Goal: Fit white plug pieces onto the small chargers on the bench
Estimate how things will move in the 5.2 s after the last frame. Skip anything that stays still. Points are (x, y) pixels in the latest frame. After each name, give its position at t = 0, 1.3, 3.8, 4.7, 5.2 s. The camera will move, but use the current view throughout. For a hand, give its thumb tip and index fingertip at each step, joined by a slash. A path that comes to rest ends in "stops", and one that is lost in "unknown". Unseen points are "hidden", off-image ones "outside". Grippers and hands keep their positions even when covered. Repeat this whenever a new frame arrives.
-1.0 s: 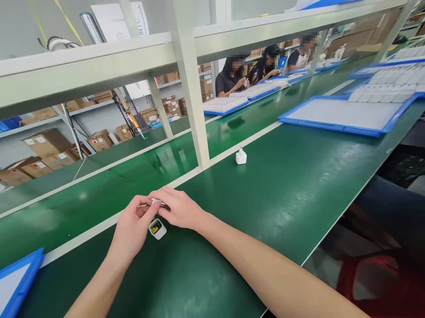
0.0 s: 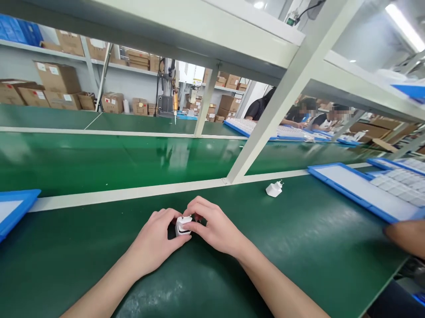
white charger body with yellow insides: (183, 229) (246, 202) hidden hidden (283, 203)
white plug piece: (185, 220) (250, 195) hidden hidden (289, 198)
white charger body with yellow insides: hidden hidden hidden (113, 268) (126, 268)
white plug piece: hidden hidden hidden (23, 254) (210, 197)
left hand: (188, 231)/(184, 227) (188, 237)/(183, 215) (142, 220)/(147, 213) (22, 238)/(32, 237) (139, 274)/(138, 253)
right hand: (183, 224)/(183, 223) (250, 196)/(254, 198) (150, 180)/(154, 177) (115, 249)/(108, 223) (203, 195)/(199, 198)

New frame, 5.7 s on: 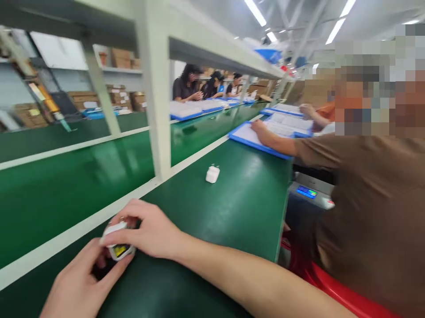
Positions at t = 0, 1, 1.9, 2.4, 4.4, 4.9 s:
white charger body with yellow insides: (120, 249) (100, 252) (99, 288) (207, 194) hidden hidden
white plug piece: (114, 231) (38, 269) outside (201, 197) hidden hidden
left hand: (128, 254)/(112, 257) (118, 246)/(119, 245) (125, 269)/(125, 232) (122, 265)/(131, 239) outside unknown
right hand: (95, 250)/(110, 234) (92, 248)/(110, 243) (126, 268)/(131, 242) (214, 180)/(217, 178) unknown

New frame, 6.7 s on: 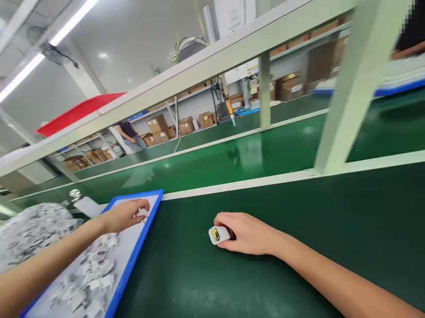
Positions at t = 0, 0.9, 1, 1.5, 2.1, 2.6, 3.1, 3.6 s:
white charger body with yellow insides: (218, 234) (242, 209) stops
white plug piece: (143, 215) (243, 192) (247, 190) (243, 201) (242, 205) (242, 205) (243, 206) (245, 208)
left hand: (148, 216)/(149, 214) (244, 206)/(235, 190) (249, 211)/(238, 194) (249, 214)/(243, 201) (249, 213)/(245, 202) (248, 214)/(245, 203) stops
right hand: (224, 243)/(224, 234) (244, 192)/(241, 192) (247, 188)/(247, 189) (240, 198)/(245, 202) (239, 202)/(245, 206) (239, 201)/(245, 205) (245, 205)/(247, 208) (252, 209)/(250, 211)

